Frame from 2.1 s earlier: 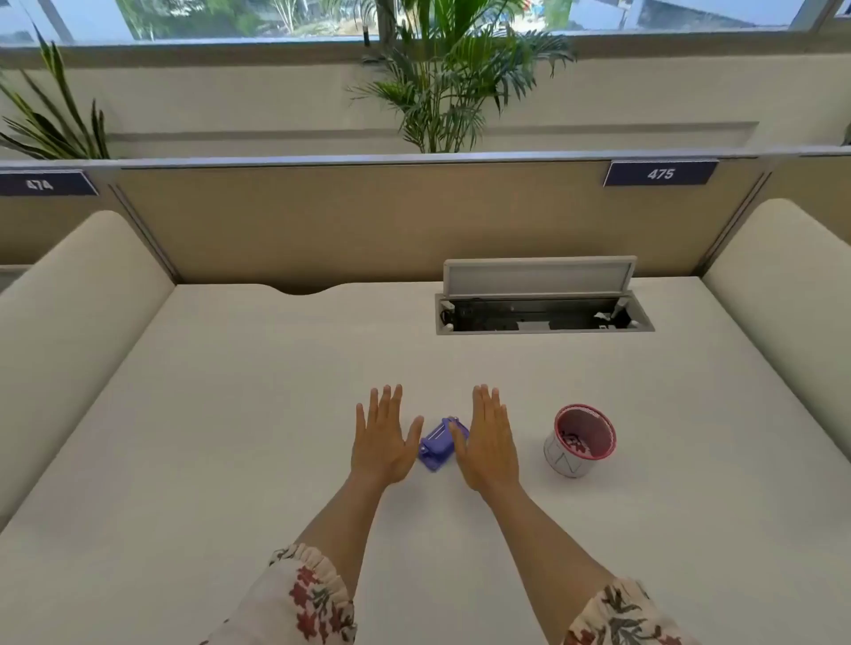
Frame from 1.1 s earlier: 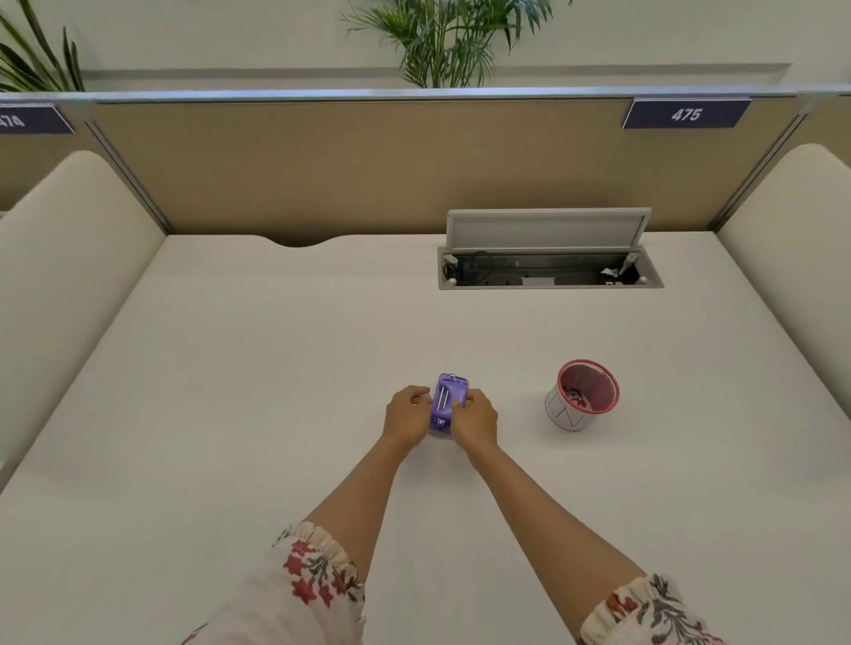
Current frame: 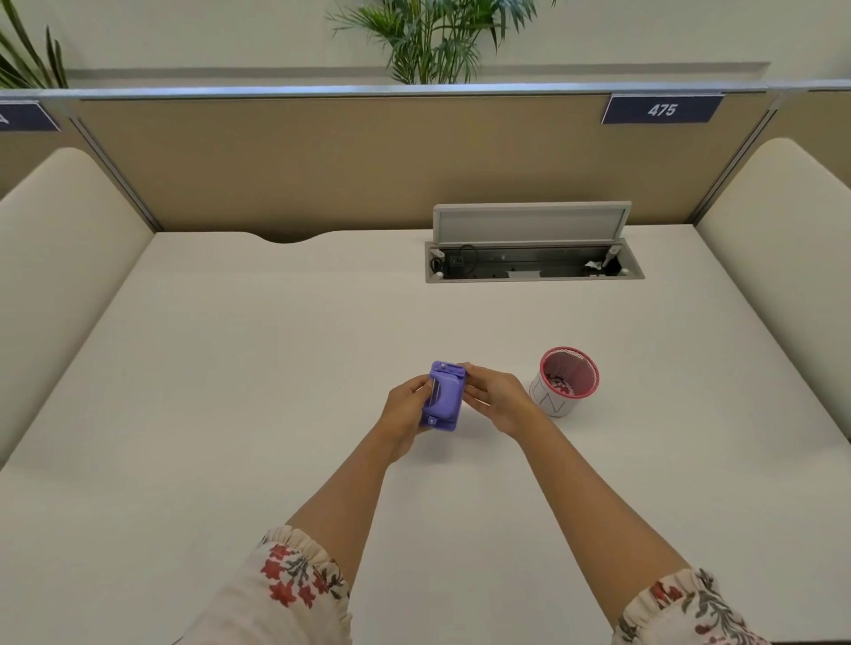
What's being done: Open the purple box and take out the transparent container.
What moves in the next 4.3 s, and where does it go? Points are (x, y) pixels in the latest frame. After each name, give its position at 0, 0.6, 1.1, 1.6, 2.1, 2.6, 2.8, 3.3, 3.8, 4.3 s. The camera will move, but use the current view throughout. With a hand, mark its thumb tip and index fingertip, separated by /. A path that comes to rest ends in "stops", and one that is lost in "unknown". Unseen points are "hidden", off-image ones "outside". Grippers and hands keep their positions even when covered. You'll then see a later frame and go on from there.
purple hole punch: (444, 395) (441, 385) (435, 393) (436, 396) (449, 363) (448, 362) (447, 363) (436, 376) (438, 359) (483, 351)
transparent plastic tray: hidden hidden hidden hidden hidden hidden hidden hidden (436, 393) (417, 376)
left hand: (432, 386)/(446, 381) (433, 375)/(440, 374) (409, 365)/(443, 379) (411, 366)/(444, 377) (441, 372)/(455, 364) (436, 372)/(451, 365) (433, 373)/(450, 364) (423, 366)/(453, 360) (422, 363)/(451, 355) (401, 367)/(432, 362)
right hand: (464, 368)/(455, 370) (454, 360)/(453, 373) (438, 383)/(441, 397) (440, 382)/(442, 397) (453, 342)/(452, 356) (453, 339)/(452, 351) (452, 341)/(452, 351) (437, 357)/(437, 367) (458, 344)/(443, 352) (492, 339)/(472, 348)

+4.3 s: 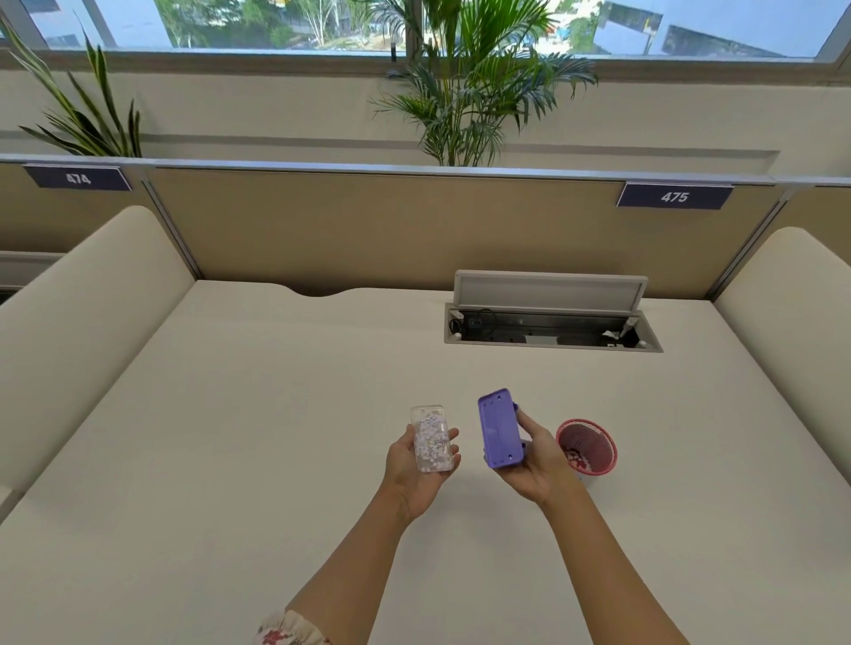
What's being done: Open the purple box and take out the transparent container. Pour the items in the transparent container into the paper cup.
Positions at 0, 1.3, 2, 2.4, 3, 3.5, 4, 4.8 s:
purple hole punch: (500, 428) (478, 459) (512, 463) (539, 466) stops
transparent plastic tray: (431, 439) (433, 446) (486, 467) (567, 438) (591, 439) (590, 446) (588, 453) (598, 448)
left hand: (416, 428)/(447, 426) (418, 434)/(448, 439) (474, 442)/(503, 466) (506, 432)/(523, 456) (558, 471)/(561, 441) (560, 487)/(565, 445) (554, 488)/(565, 444) (548, 489)/(566, 446)
right hand: (508, 407)/(487, 415) (480, 459)/(494, 466) (517, 445)/(509, 446) (605, 429)/(598, 427) (620, 430)/(612, 432) (617, 454)/(612, 444) (616, 465)/(609, 456) (631, 464)/(635, 456)

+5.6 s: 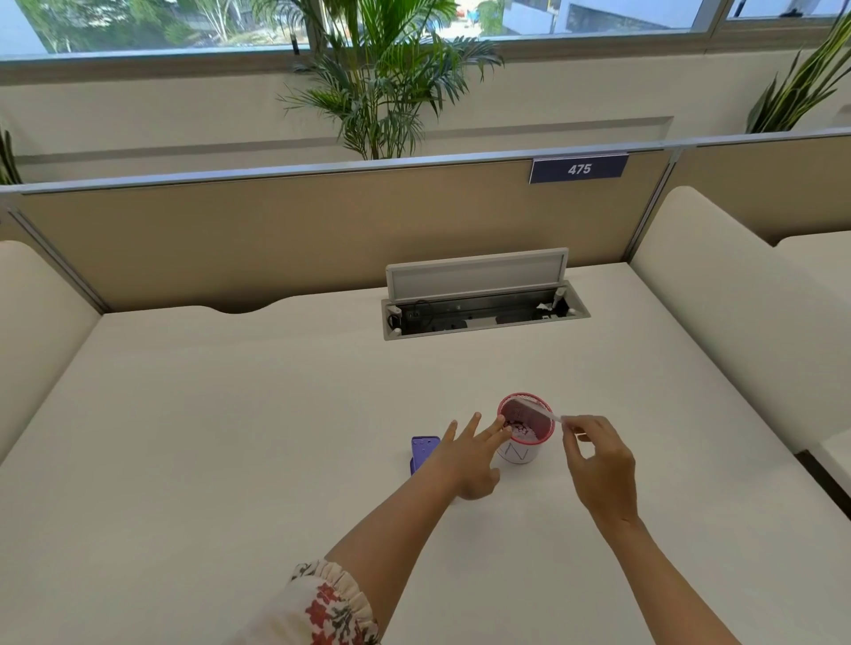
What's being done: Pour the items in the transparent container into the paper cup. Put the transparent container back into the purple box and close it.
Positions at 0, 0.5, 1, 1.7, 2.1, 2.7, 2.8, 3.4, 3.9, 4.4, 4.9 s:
purple hole punch: (423, 453) (423, 453) (423, 453) (423, 453) (408, 465) (395, 470) (394, 475) (358, 463) (364, 471) stops
transparent plastic tray: (533, 411) (541, 417) (522, 409) (429, 444) (374, 449) (360, 466) (359, 468) (379, 473) (389, 468) hidden hidden
left hand: (493, 467)/(508, 423) (502, 464)/(509, 422) (504, 410)/(500, 405) (428, 443)/(436, 427) (375, 453)/(381, 435) (362, 465)/(363, 445) (362, 466)/(362, 447) (370, 450)/(389, 449) (378, 442)/(401, 446) stops
right hand: (565, 434)/(562, 428) (571, 427)/(576, 421) (550, 421)/(552, 413) (446, 408)/(443, 411) (407, 464)/(438, 434) (419, 466)/(426, 459) (425, 468)/(429, 462) (407, 447)/(405, 411) (410, 458)/(397, 426) (403, 456)/(397, 425) (399, 456)/(395, 430)

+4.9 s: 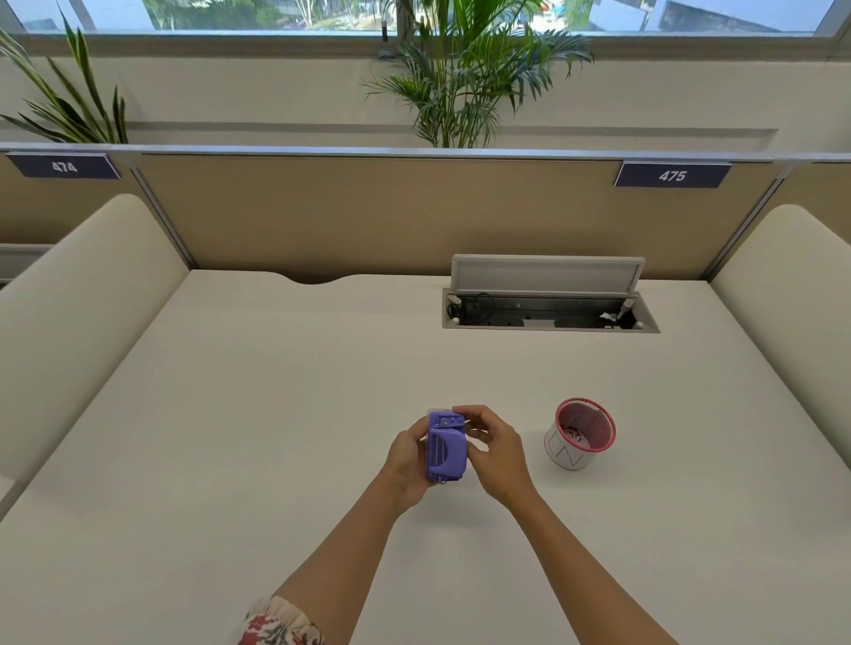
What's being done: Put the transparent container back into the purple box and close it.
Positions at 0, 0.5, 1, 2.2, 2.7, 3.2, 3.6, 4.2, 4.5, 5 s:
purple hole punch: (447, 446) (452, 444) (457, 444) (449, 431) (456, 423) (451, 419) (450, 422) (440, 391) (428, 374) (415, 348)
left hand: (433, 419)/(455, 428) (438, 411)/(462, 421) (446, 413)/(467, 414) (434, 408)/(450, 409) (465, 435)/(454, 399) (458, 433)/(443, 394) (448, 435)/(451, 400) (413, 396)/(418, 391) (408, 374)/(403, 369) (395, 345)/(392, 331)
right hand: (455, 440)/(454, 414) (462, 435)/(464, 405) (467, 435)/(469, 414) (462, 447)/(461, 439) (464, 443)/(465, 429) (458, 437)/(462, 424) (463, 395)/(455, 389) (462, 378)/(456, 376) (457, 369)/(443, 369) (437, 355)/(432, 347)

